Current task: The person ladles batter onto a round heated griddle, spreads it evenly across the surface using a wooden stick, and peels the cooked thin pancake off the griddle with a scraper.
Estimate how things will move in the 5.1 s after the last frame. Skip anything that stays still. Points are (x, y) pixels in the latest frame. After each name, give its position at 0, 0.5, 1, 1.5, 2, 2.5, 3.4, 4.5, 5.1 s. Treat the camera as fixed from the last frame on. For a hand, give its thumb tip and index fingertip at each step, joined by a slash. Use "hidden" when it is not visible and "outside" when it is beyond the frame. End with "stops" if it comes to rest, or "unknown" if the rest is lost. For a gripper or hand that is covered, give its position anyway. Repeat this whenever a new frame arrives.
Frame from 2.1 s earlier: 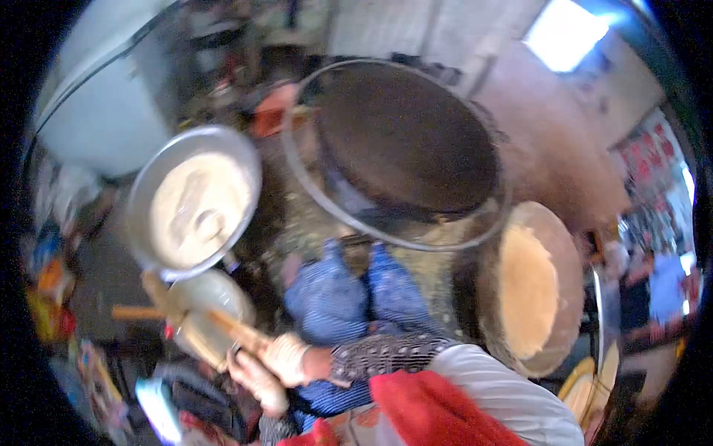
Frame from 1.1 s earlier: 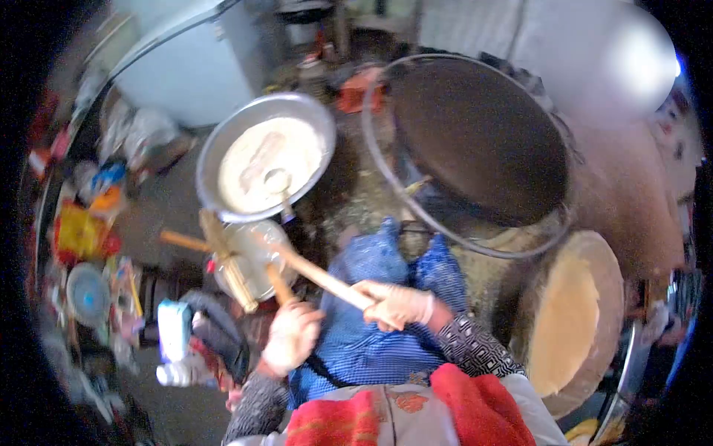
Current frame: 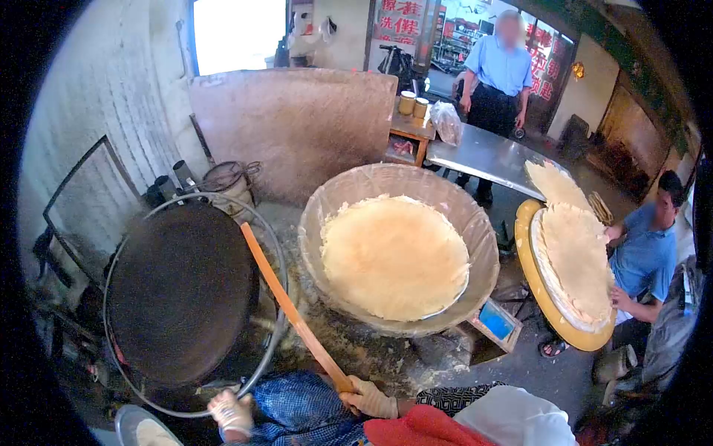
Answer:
long curved wooden spreading stick: (287, 307) (238, 343) (227, 356) (228, 322) (231, 316) (231, 328) (216, 341) (188, 309) (221, 269)
metal ladle with blue handle: outside outside outside outside (145, 441) outside outside (143, 403) (198, 347)
left hand: (247, 400)/(228, 395) outside/(238, 443) outside outside outside outside outside outside/(169, 442) (198, 404)/(188, 386)
right hand: (338, 396)/(337, 391) (335, 419)/(332, 414) (309, 428)/(308, 423) (299, 394)/(296, 385) (307, 390)/(302, 377) (303, 393)/(304, 389) (266, 397)/(260, 398) (231, 372)/(238, 371) (257, 329)/(265, 328)

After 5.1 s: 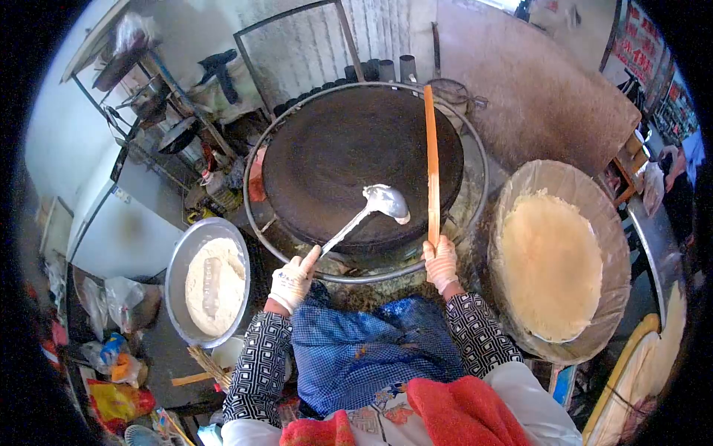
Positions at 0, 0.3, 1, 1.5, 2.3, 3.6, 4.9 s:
long curved wooden spreading stick: (432, 167) (432, 169) (361, 239) (366, 216) (392, 212) (433, 191) (411, 199)
metal ladle with blue handle: (356, 221) (353, 220) (228, 314) (240, 321) stops
left hand: (311, 269)/(317, 248) (314, 271)/(317, 248) (240, 338)/(227, 329) (271, 315)/(262, 307) (379, 296)/(373, 276) (359, 289)/(350, 274) (403, 299)/(395, 280)
right hand: (426, 242)/(434, 246) (422, 245)/(430, 245) (420, 286)/(429, 281) (414, 266)/(426, 266) (440, 256)/(451, 253) (469, 241)/(478, 240) (461, 256)/(470, 250)

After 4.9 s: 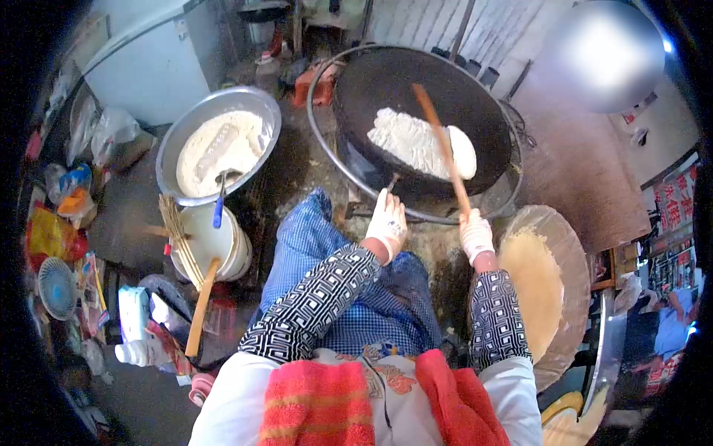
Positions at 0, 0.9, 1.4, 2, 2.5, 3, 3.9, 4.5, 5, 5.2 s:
long curved wooden spreading stick: (444, 148) (443, 155) (480, 166) (482, 168) (478, 171) (482, 167) (474, 169) (482, 175) (482, 172) (469, 171)
round rotating griddle with metal ring: (422, 118) (429, 118) (435, 121) (443, 126) (442, 128) (442, 127) (444, 130) (446, 133) (440, 132) (438, 131)
left hand: (398, 221)/(399, 202) (369, 199)/(367, 184) (355, 197)/(349, 175) (398, 233)/(401, 212) (386, 221)/(378, 197) (374, 209)/(369, 189) (383, 219)/(378, 197) (371, 211)/(368, 188) (390, 232)/(390, 210) (383, 224)/(380, 202)
right hand: (460, 217)/(469, 219) (468, 218)/(471, 224) (487, 221)/(491, 225) (489, 226)/(495, 228) (492, 229)/(498, 230) (496, 231)/(502, 232) (493, 230)/(495, 233) (492, 235)/(497, 236) (493, 231)/(498, 232) (491, 229)/(496, 232)

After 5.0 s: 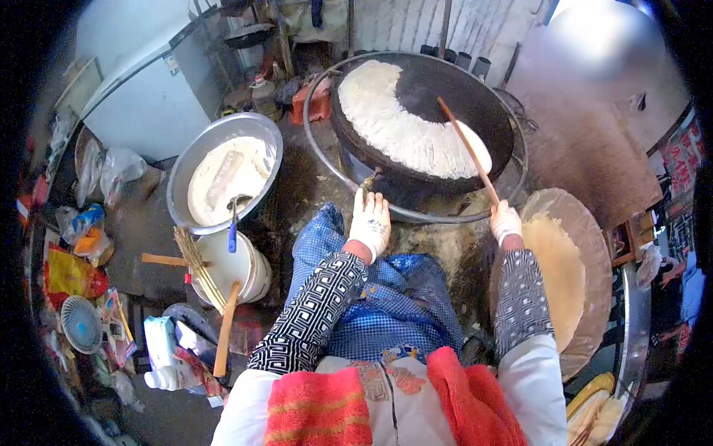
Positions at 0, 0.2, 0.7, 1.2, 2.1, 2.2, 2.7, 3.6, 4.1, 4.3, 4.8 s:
long curved wooden spreading stick: (470, 151) (457, 152) (462, 142) (471, 147) (474, 149) (459, 160) (475, 150) (480, 151) (475, 156) (465, 149) (480, 150)
left hand: (385, 220)/(382, 199) (376, 213)/(371, 193) (354, 193)/(347, 178) (408, 226)/(398, 204) (364, 202)/(359, 185) (360, 201)/(356, 184) (401, 220)/(398, 202) (366, 197)/(362, 183) (346, 179)/(343, 168) (380, 198)/(381, 184) (378, 202)/(378, 188)

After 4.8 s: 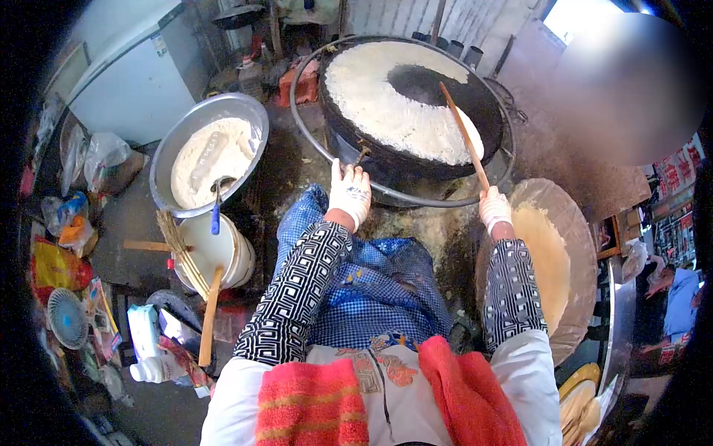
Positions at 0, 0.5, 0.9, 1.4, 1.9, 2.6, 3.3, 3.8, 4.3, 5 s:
long curved wooden spreading stick: (467, 137) (467, 142) (469, 139) (466, 142) (451, 138) (462, 139) (468, 134) (461, 133) (439, 139) (448, 147)
left hand: (361, 186)/(362, 171) (342, 172)/(337, 158) (390, 206)/(390, 186) (369, 194)/(368, 177) (345, 179)/(343, 164) (375, 198)/(375, 179) (342, 175)/(340, 162) (396, 203)/(395, 183) (375, 195)/(376, 177) (393, 204)/(393, 182)

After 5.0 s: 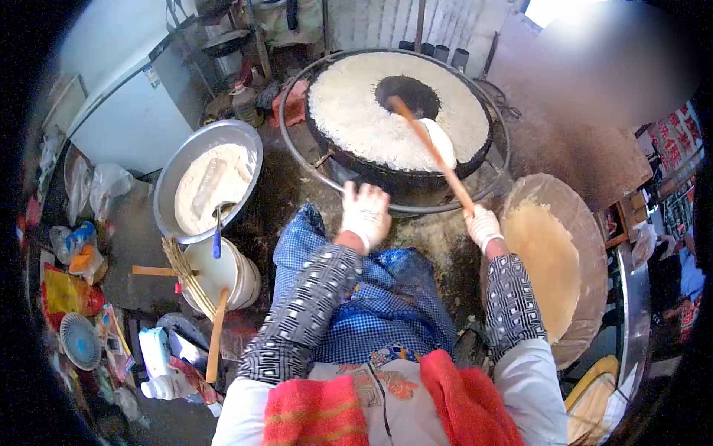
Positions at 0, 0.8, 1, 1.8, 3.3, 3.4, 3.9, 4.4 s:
long curved wooden spreading stick: (435, 154) (430, 199) (431, 163) (429, 149) (424, 140) (441, 134) (418, 140) (439, 131)
round rotating griddle with metal ring: (399, 115) (411, 105) (409, 103) (380, 108) (409, 103) (409, 106) (408, 99) (398, 102)
left hand: (382, 217)/(380, 196) (379, 219)/(377, 195) (370, 215)/(367, 191) (320, 187)/(316, 171) (327, 197)/(321, 178) (322, 193)/(316, 174) (345, 194)/(343, 175) (341, 201)/(337, 183)
right hand: (467, 208)/(475, 211) (476, 263)/(486, 264) (473, 220)/(483, 221) (471, 203)/(478, 203) (467, 187)/(473, 194) (471, 185)/(477, 190) (465, 191)/(473, 195) (470, 186)/(478, 185)

